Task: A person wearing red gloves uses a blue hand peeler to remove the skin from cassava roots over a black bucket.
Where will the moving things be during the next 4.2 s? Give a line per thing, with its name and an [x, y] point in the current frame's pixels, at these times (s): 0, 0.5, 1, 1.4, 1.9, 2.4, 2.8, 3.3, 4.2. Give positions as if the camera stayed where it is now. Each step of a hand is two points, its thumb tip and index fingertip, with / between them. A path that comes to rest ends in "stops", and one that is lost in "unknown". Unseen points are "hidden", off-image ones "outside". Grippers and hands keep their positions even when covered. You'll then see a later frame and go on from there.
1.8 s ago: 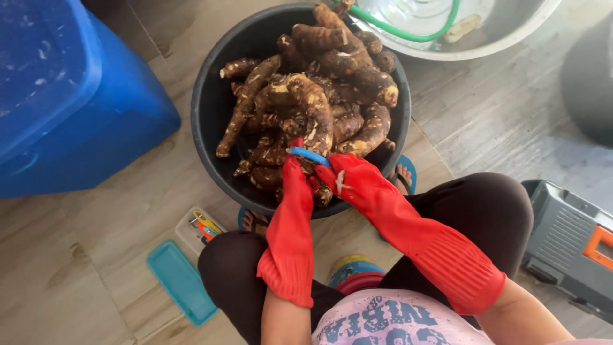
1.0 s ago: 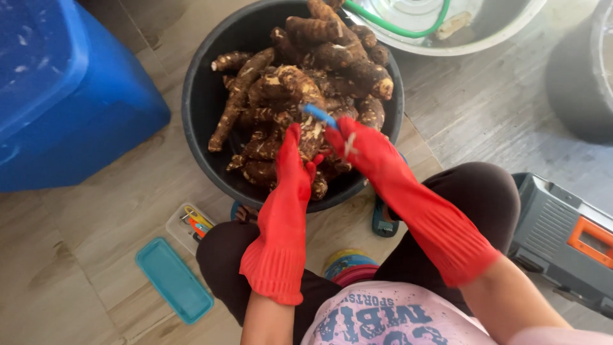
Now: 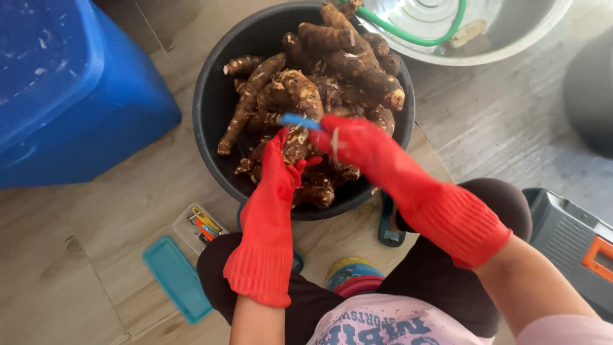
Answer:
blue hand peeler: [304, 122] [298, 129] [313, 101] [294, 105] [290, 100] [298, 81] [295, 103] [287, 113] [296, 117]
thick curved cassava root: [303, 115] [300, 117] [300, 120] [292, 114] [282, 110] [286, 114] [287, 109] [293, 101] [309, 96]
left hand: [286, 132]/[295, 133] [294, 128]/[324, 144] [279, 131]/[292, 134] [259, 122]/[277, 138] [244, 127]/[258, 117] [253, 127]/[276, 145] [257, 132]/[281, 132] [274, 121]/[284, 119] [291, 99]/[315, 114]
right hand: [337, 129]/[330, 125] [311, 140]/[321, 134] [338, 114]/[325, 106] [322, 107]/[321, 102] [329, 101]/[307, 100] [306, 98]/[320, 99] [305, 116]/[315, 121] [296, 129]/[310, 133] [305, 130]/[320, 132]

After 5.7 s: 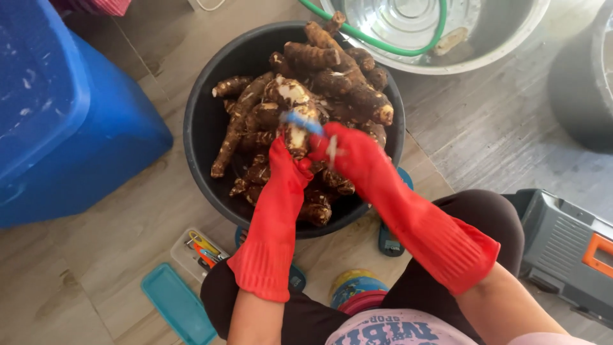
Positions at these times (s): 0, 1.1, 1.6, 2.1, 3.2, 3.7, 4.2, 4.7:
blue hand peeler: [306, 124] [298, 99] [305, 90] [301, 139] [292, 109] [302, 87] [297, 107] [296, 110]
thick curved cassava root: [300, 117] [285, 116] [304, 117] [302, 118] [292, 119] [292, 121] [298, 123] [294, 130]
left hand: [281, 135]/[307, 139] [267, 110]/[300, 119] [276, 116]/[315, 114] [281, 110]/[317, 114] [272, 136]/[295, 149] [268, 129]/[290, 137] [278, 136]/[284, 134] [274, 148]/[282, 142]
right hand: [318, 146]/[321, 149] [301, 117]/[311, 118] [313, 106]/[324, 109] [321, 156]/[328, 154] [313, 137]/[321, 133] [313, 124]/[322, 115] [307, 125]/[321, 127] [309, 121]/[321, 120]

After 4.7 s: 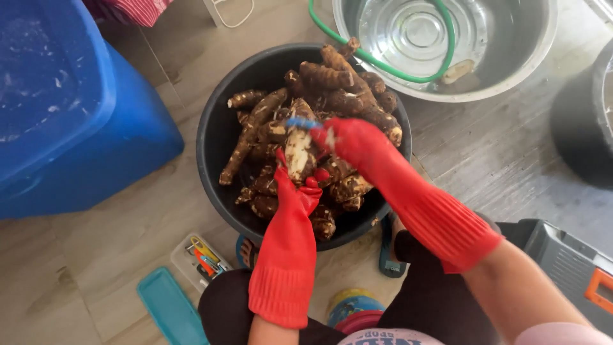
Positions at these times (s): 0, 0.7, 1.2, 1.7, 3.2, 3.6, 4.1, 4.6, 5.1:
blue hand peeler: [306, 124] [304, 106] [307, 134] [312, 111] [317, 122] [316, 115] [316, 127] [312, 115] [320, 104]
thick curved cassava root: [301, 143] [303, 143] [312, 125] [306, 138] [308, 147] [306, 149] [311, 145] [312, 146] [324, 141]
left hand: [280, 158]/[289, 153] [280, 156]/[313, 157] [308, 157]/[315, 149] [314, 184]/[298, 173] [292, 188]/[286, 164] [286, 187]/[281, 160] [314, 169]/[293, 139] [314, 171]/[298, 140] [319, 155]/[305, 153]
right hand: [317, 134]/[329, 135] [315, 122]/[330, 124] [318, 145]/[332, 139] [321, 131]/[336, 130] [327, 132]/[340, 128] [321, 127]/[339, 126] [320, 138]/[339, 132] [322, 132]/[336, 127] [336, 126]/[342, 126]

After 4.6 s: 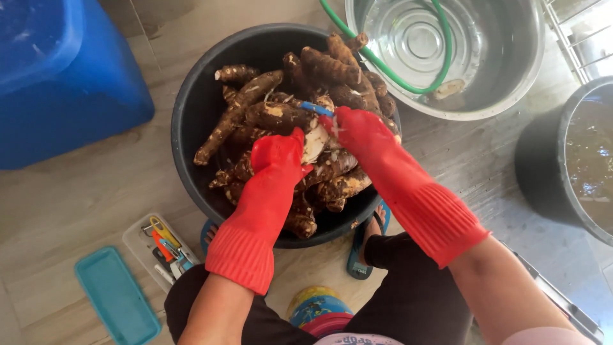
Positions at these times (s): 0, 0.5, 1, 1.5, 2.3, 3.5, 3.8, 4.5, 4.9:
blue hand peeler: [319, 109] [330, 100] [327, 105] [328, 123] [324, 136] [335, 137] [333, 145] [338, 137] [337, 128]
thick curved cassava root: [312, 142] [321, 137] [312, 140] [315, 146] [315, 151] [316, 156] [316, 160] [324, 164] [322, 166]
left hand: [311, 169]/[297, 133] [314, 151]/[298, 147] [313, 150]/[296, 142] [308, 166]/[301, 138] [319, 174]/[315, 153] [331, 177]/[324, 153] [340, 176]/[325, 152] [334, 191]/[327, 166] [320, 183]/[325, 160]
right hand: [326, 130]/[342, 127] [344, 126]/[349, 126] [336, 130]/[351, 131] [338, 138]/[350, 137] [331, 132]/[346, 134] [341, 155]/[343, 155] [336, 161]/[346, 167] [340, 154]/[349, 157] [335, 150]/[345, 153]

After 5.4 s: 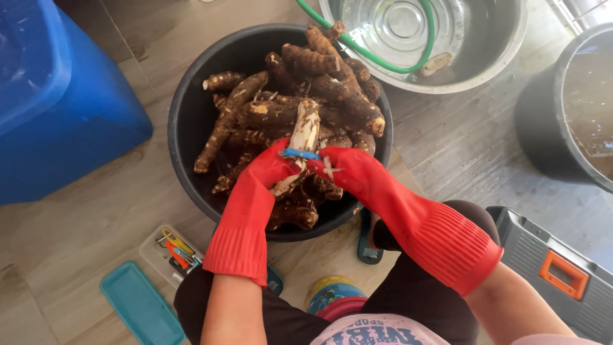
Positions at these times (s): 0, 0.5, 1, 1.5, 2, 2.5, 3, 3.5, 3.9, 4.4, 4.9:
blue hand peeler: [303, 155] [311, 115] [309, 132] [311, 105] [314, 105] [301, 126] [299, 113] [300, 84] [294, 115] [307, 115] [309, 152]
thick curved cassava root: [302, 147] [304, 151] [304, 154] [298, 153] [297, 146] [293, 143] [299, 141] [298, 141] [293, 143] [298, 128] [307, 132]
left hand: [311, 163]/[305, 144] [298, 147]/[303, 149] [287, 142]/[302, 153] [286, 148]/[299, 156] [307, 146]/[306, 151] [292, 127]/[306, 144] [281, 120]/[303, 142] [256, 127]/[278, 134] [258, 126]/[279, 133] [264, 117]/[289, 123] [273, 96]/[307, 100]
right hand: [318, 166]/[322, 158] [325, 131]/[335, 130] [321, 134]/[333, 134] [319, 110]/[336, 118] [314, 115]/[320, 135] [310, 134]/[320, 140] [307, 145]/[321, 135] [305, 113]/[319, 114] [303, 136]/[311, 131] [318, 142]/[326, 130] [322, 169]/[329, 160]

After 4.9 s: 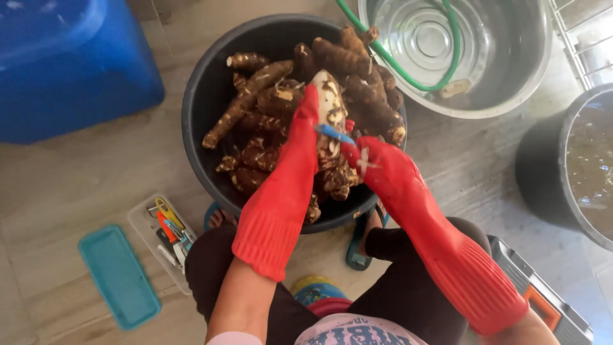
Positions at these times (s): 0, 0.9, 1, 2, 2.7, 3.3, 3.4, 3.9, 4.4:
blue hand peeler: [336, 135] [346, 120] [345, 108] [347, 93] [277, 102] [311, 66] [319, 19] [325, 60] [307, 101]
thick curved cassava root: [328, 119] [328, 101] [326, 99] [290, 92] [272, 87] [234, 103] [237, 108] [268, 123] [274, 129]
left hand: [303, 74]/[333, 87] [298, 70]/[339, 83] [299, 72]/[339, 83] [268, 55]/[289, 66] [238, 49]/[268, 59] [199, 75]/[230, 88] [195, 87]/[229, 90] [233, 102]/[268, 101] [246, 106]/[276, 106]
right hand: [347, 154]/[353, 147] [347, 138]/[357, 145] [349, 125]/[356, 136] [348, 115]/[340, 128] [285, 116]/[297, 112] [311, 97]/[321, 89] [300, 80]/[311, 61] [319, 86]/[335, 75] [310, 119]/[317, 97]

